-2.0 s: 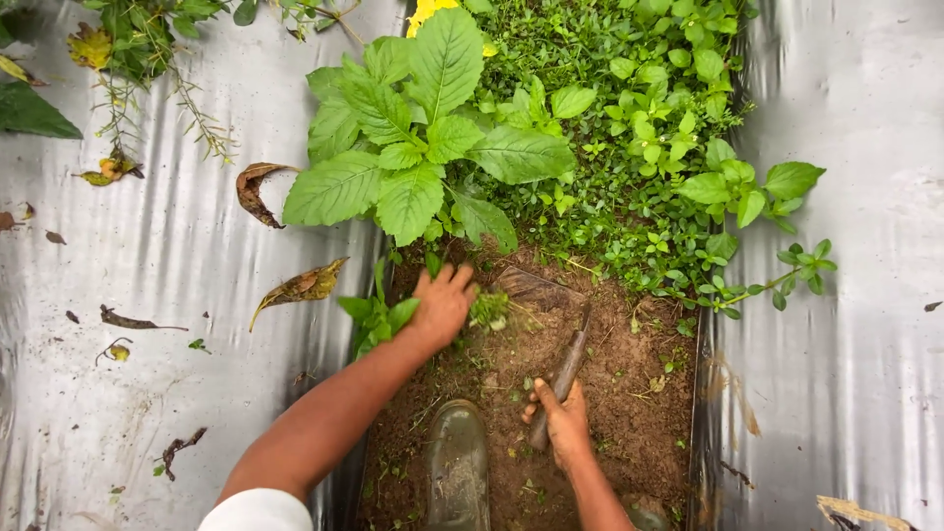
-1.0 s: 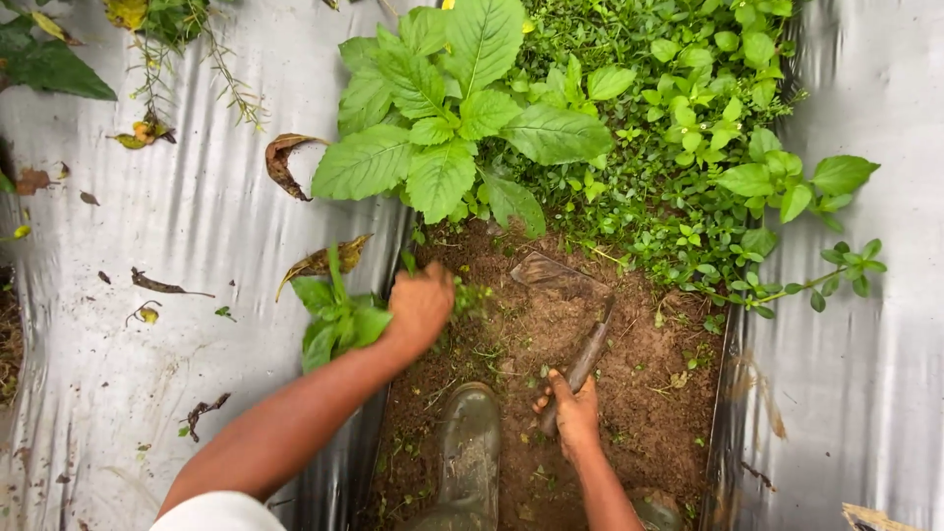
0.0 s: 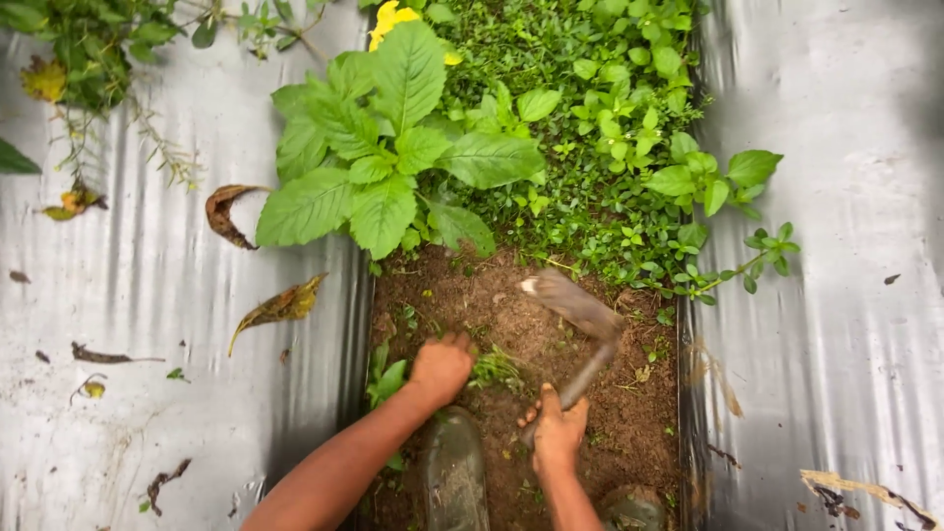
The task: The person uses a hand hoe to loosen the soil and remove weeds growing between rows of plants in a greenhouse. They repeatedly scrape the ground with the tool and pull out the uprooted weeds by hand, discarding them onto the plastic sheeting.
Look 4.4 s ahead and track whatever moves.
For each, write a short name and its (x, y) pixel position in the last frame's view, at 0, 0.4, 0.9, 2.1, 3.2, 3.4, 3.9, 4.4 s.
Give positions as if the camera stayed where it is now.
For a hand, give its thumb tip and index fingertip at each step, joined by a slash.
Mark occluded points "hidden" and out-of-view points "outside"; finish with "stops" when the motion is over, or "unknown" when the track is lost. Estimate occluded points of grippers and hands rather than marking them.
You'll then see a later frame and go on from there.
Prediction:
hand hoe with wooden handle: (593, 342) (614, 274) (584, 305) (575, 300) (646, 290) (633, 324) (628, 327) (562, 412)
bunch of uprooted green weeds: (435, 375) (427, 367) (435, 358) (432, 353) (441, 349) (443, 349) (446, 350) (490, 364)
left hand: (446, 376)/(467, 353) (449, 384)/(456, 356) (461, 351)/(480, 331) (440, 360)/(465, 321) (462, 355)/(479, 334) (458, 357)/(478, 334) (445, 365)/(484, 335) (489, 368)/(549, 368)
right hand: (547, 386)/(556, 385) (563, 307)/(575, 318) (534, 336)/(561, 344) (538, 336)/(548, 335) (626, 332)/(631, 335) (606, 379)/(611, 380) (595, 386)/(606, 375) (531, 434)/(544, 432)

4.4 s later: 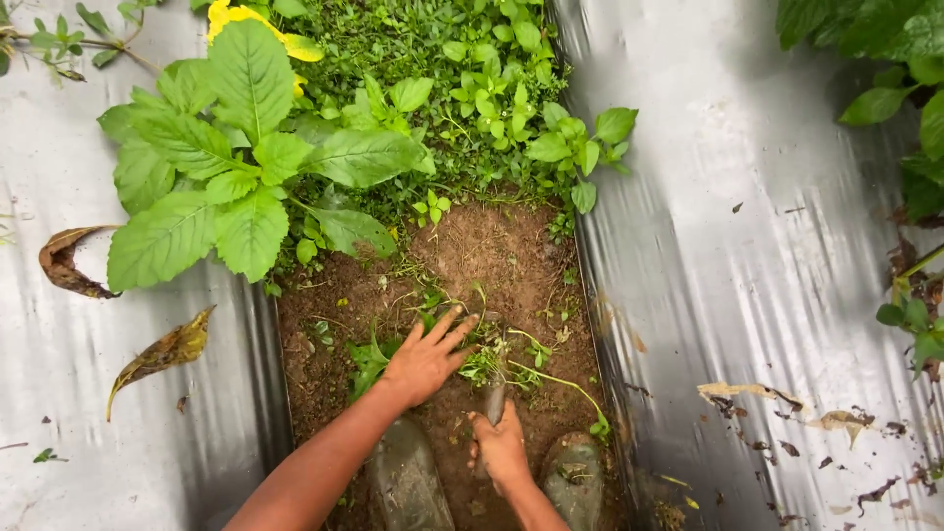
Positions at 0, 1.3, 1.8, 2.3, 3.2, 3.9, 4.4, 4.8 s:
hand hoe with wooden handle: (497, 386) (522, 339) (537, 321) (479, 315) (521, 323) (514, 319) (515, 317) (493, 257)
bunch of uprooted green weeds: (417, 358) (409, 372) (336, 353) (380, 366) (418, 327) (379, 373) (369, 363) (365, 352)
left hand: (416, 362)/(476, 348) (436, 393)/(470, 368) (352, 353)/(363, 329) (382, 381)/(423, 344) (449, 335)/(502, 320) (387, 388)/(405, 352) (365, 347)/(383, 311) (371, 319)/(374, 316)
right hand: (472, 415)/(483, 410) (487, 398)/(496, 388) (499, 372)/(515, 375) (461, 371)/(469, 365) (497, 362)/(507, 360) (491, 372)/(500, 367) (493, 371)/(501, 367) (460, 296)/(476, 297)

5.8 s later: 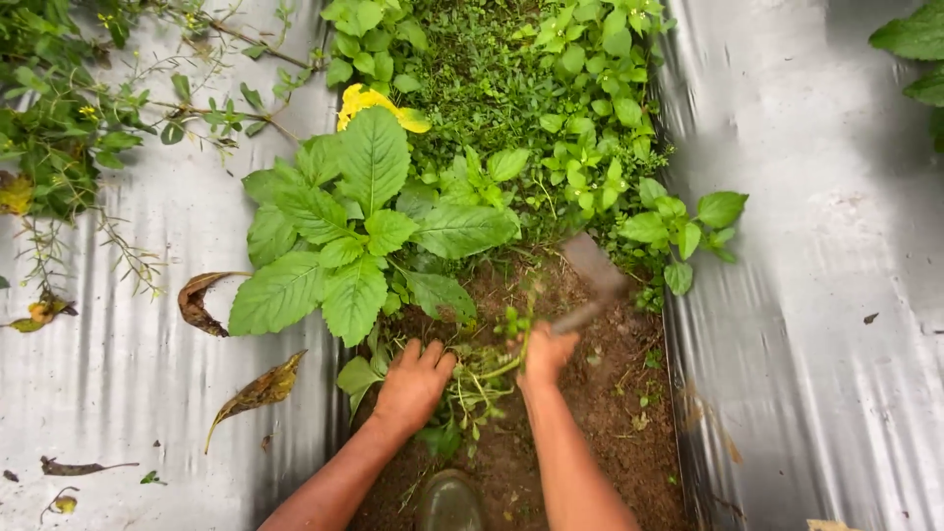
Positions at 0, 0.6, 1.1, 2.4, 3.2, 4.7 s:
hand hoe with wooden handle: (590, 295) (545, 298) (540, 317) (553, 242) (528, 350) (533, 267)
left hand: (421, 385)/(445, 358) (408, 391)/(440, 363) (409, 397)/(441, 365) (423, 386)/(437, 372) (426, 384)/(481, 356) (423, 383)/(423, 383)
right hand: (534, 335)/(552, 327) (521, 345)/(534, 335) (522, 369)/(532, 362) (520, 279)/(527, 280) (507, 405)/(516, 390) (500, 306)/(508, 303)

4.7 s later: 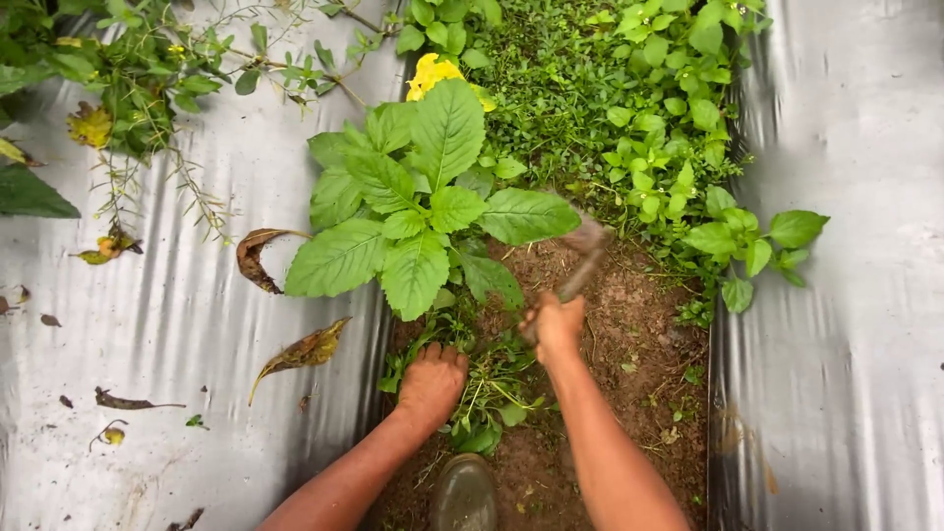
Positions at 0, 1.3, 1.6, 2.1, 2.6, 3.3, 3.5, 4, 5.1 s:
hand hoe with wooden handle: (581, 265) (538, 282) (533, 332) (578, 343) (538, 278) (615, 369) (668, 332) (563, 443) (580, 353)
bunch of uprooted green weeds: (472, 383) (471, 381) (468, 376) (480, 382) (478, 410) (485, 423) (490, 426) (488, 430) (492, 448)
left hand: (455, 368)/(455, 368) (443, 399)/(453, 356) (439, 391)/(460, 348) (440, 379)/(452, 370) (452, 425)/(463, 391) (459, 428)/(485, 398) (481, 414)/(488, 404) (482, 449)/(527, 414) (468, 455)/(493, 418)
right hand: (542, 301)/(550, 299) (514, 333)/(521, 325) (520, 392)/(527, 373) (551, 401)/(558, 393) (517, 330)/(525, 319) (609, 441)/(622, 419) (629, 388)/(640, 386) (556, 506)/(566, 483) (560, 413)/(566, 401)

